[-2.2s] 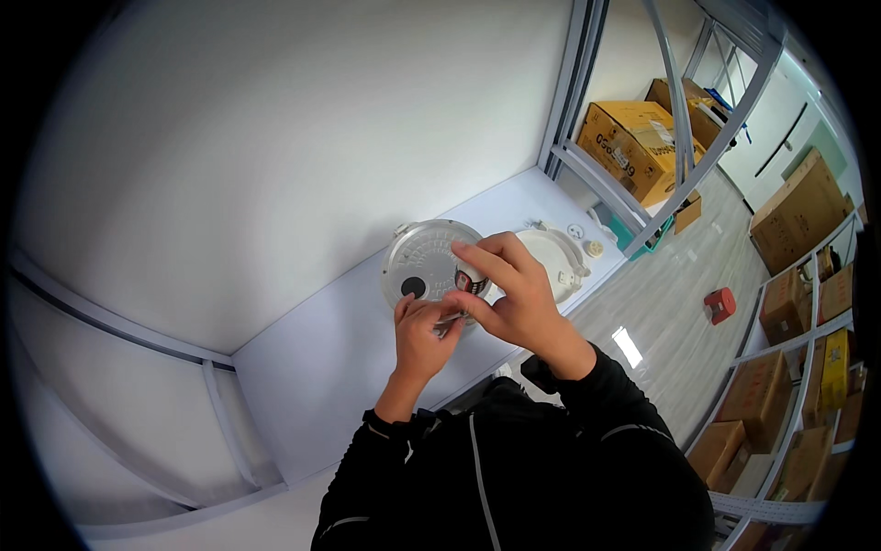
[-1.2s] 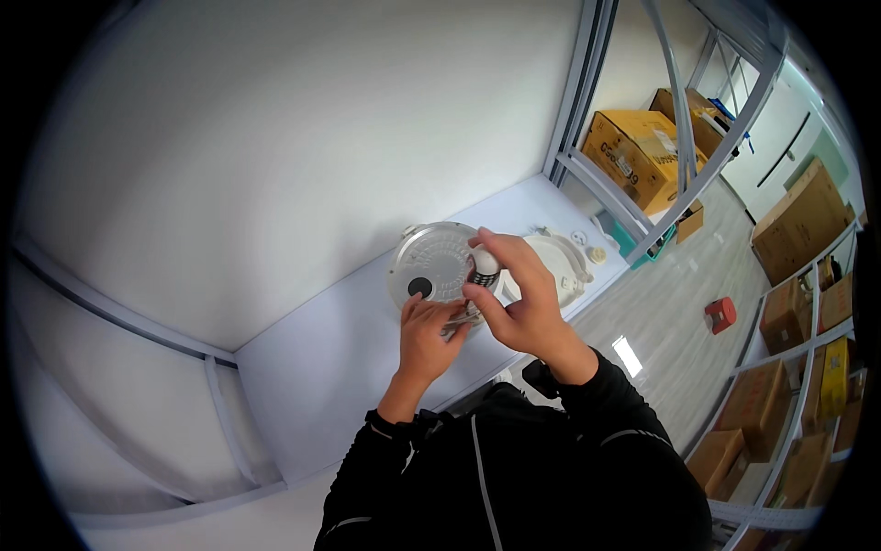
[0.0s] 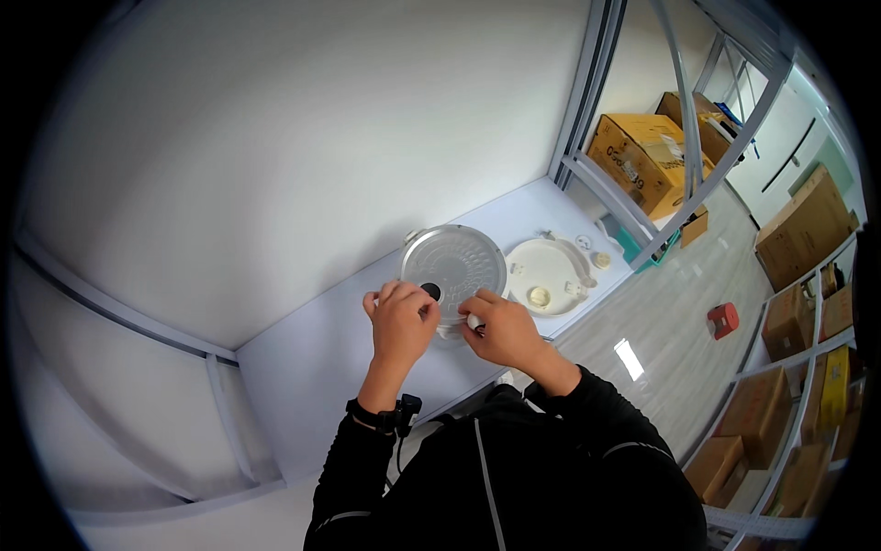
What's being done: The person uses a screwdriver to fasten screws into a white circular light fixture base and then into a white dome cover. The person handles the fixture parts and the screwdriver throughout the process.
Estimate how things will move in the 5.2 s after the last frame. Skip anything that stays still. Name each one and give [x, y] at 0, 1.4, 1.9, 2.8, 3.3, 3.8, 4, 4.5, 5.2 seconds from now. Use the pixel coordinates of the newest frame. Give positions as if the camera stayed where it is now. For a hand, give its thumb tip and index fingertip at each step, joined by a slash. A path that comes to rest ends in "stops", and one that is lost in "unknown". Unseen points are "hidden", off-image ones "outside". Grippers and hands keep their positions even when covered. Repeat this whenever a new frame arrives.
red and white screwdriver: [475, 325] [513, 310] [585, 283] [639, 283] [637, 283] [615, 279] [609, 281] [597, 285] [514, 299]
white round fixture body with metal plate: [454, 275] [431, 287] [431, 293] stops
left hand: [431, 304]/[428, 308] [452, 329]/[451, 325] [496, 329]/[496, 321] [547, 328]/[545, 322] [544, 329]/[541, 322] [527, 333]/[526, 326] [523, 336]/[521, 328] [518, 343]/[518, 333] [460, 336]/[448, 318]
right hand: [465, 330]/[465, 315] [496, 309]/[493, 292] [566, 300]/[587, 234] [639, 290]/[655, 237] [638, 290]/[652, 244] [615, 282]/[630, 234] [611, 283]/[624, 241] [599, 293]/[608, 240] [513, 316]/[513, 257]

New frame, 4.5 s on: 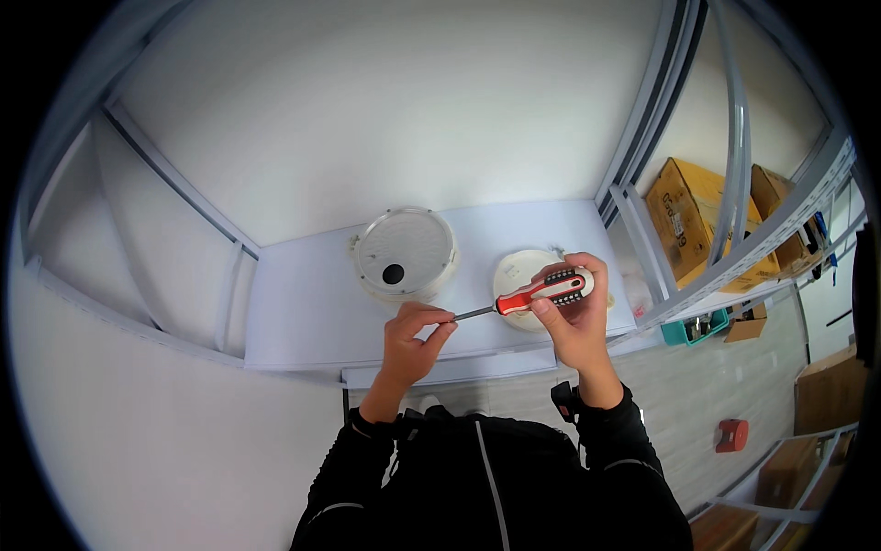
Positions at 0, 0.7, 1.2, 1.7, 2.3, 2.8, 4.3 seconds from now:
red and white screwdriver: [530, 296] [435, 271] [414, 264] [395, 261] [386, 257] [386, 264] [392, 270]
left hand: [450, 324]/[449, 314] [412, 299]/[404, 277] [414, 301]/[406, 281] [413, 302]/[406, 283] stops
right hand: [529, 305]/[564, 257] [432, 287]/[447, 233] [410, 277]/[417, 224] [385, 277]/[388, 223] [383, 273]/[382, 223] [378, 280]/[389, 216] [387, 279]/[384, 222]

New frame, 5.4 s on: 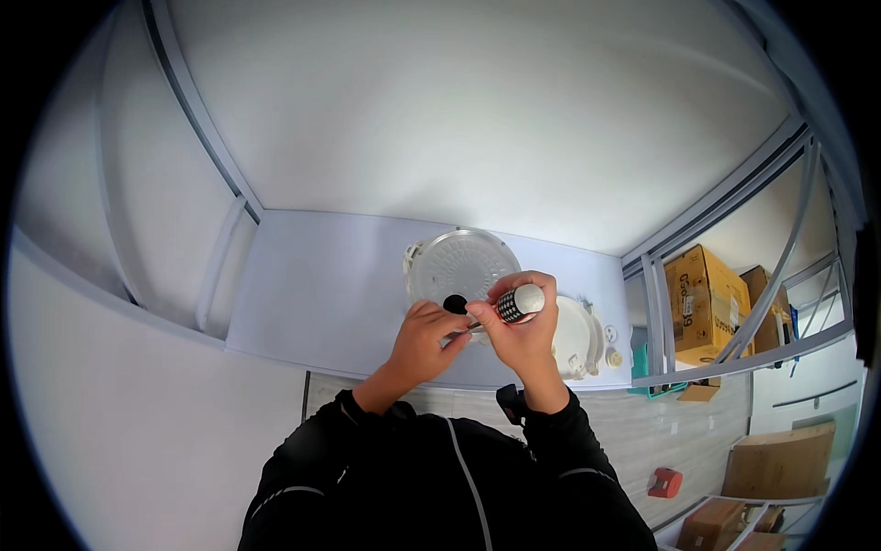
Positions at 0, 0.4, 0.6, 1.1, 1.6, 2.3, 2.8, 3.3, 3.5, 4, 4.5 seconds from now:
red and white screwdriver: [508, 307] [536, 312] [501, 319] [495, 329] [505, 325] [511, 308] [536, 316] [589, 356] [596, 374] [607, 387] [598, 385]
left hand: [463, 336]/[466, 325] [465, 334]/[466, 324] [464, 332]/[467, 323] [444, 312]/[450, 304] [432, 296]/[431, 289] [438, 315]/[439, 310] [431, 314]/[435, 308] [489, 347]/[491, 344] [501, 358]/[500, 354] [512, 371]/[511, 368] [499, 370]/[501, 366]
right hand: [465, 307]/[513, 283] [498, 303]/[523, 289] [487, 325]/[493, 303] [484, 339]/[486, 317] [494, 336]/[494, 318] [501, 314]/[501, 299] [516, 315]/[523, 298] [577, 361]/[602, 333] [592, 376]/[614, 347] [603, 386]/[629, 359] [592, 390]/[622, 358]

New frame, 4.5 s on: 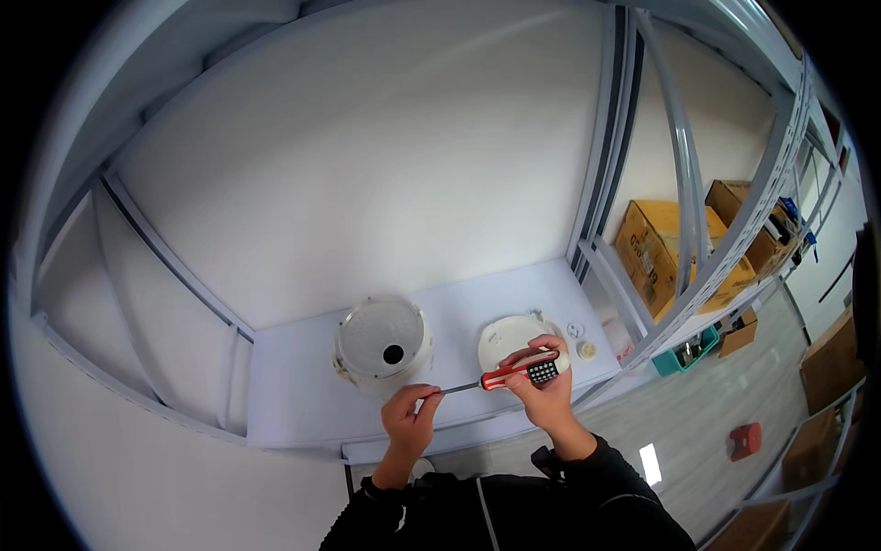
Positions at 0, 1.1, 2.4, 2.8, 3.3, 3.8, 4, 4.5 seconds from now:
red and white screwdriver: [512, 375] [488, 353] [395, 359] [386, 357] [357, 348] [347, 354] stops
left hand: [436, 394]/[432, 390] [422, 392]/[418, 386] [388, 382]/[382, 377] stops
right hand: [504, 380]/[531, 341] [480, 350]/[517, 311] [382, 368]/[403, 328] [370, 370]/[387, 330] [349, 364]/[351, 314] [341, 362]/[339, 319] [328, 357]/[330, 318] [339, 359]/[336, 320]

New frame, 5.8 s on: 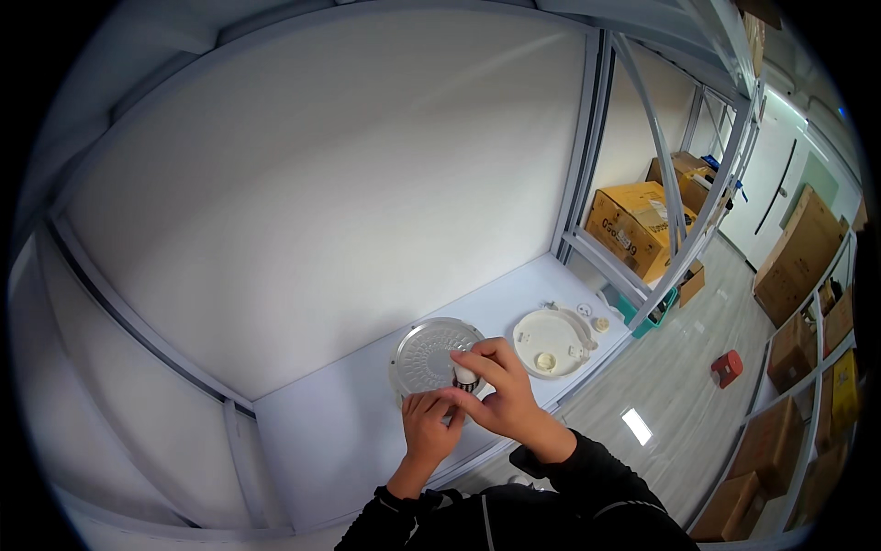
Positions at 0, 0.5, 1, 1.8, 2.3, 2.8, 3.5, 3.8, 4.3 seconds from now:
red and white screwdriver: [465, 380] [465, 379] [464, 374] [466, 371] [463, 386] [469, 372] [591, 361] [625, 336] [613, 334]
left hand: [462, 407]/[457, 401] [462, 406]/[458, 400] [463, 406]/[458, 397] [462, 405]/[456, 400] [460, 404]/[455, 395] [460, 403]/[456, 399] [454, 404]/[454, 399] [468, 397]/[466, 386] [548, 381]/[540, 367]
right hand: [453, 390]/[451, 345] [452, 390]/[456, 343] [443, 392]/[458, 332] [443, 391]/[465, 343] [436, 401]/[451, 352] [435, 385]/[469, 355] [554, 361]/[579, 343] [604, 334]/[615, 319] [607, 337]/[606, 329]

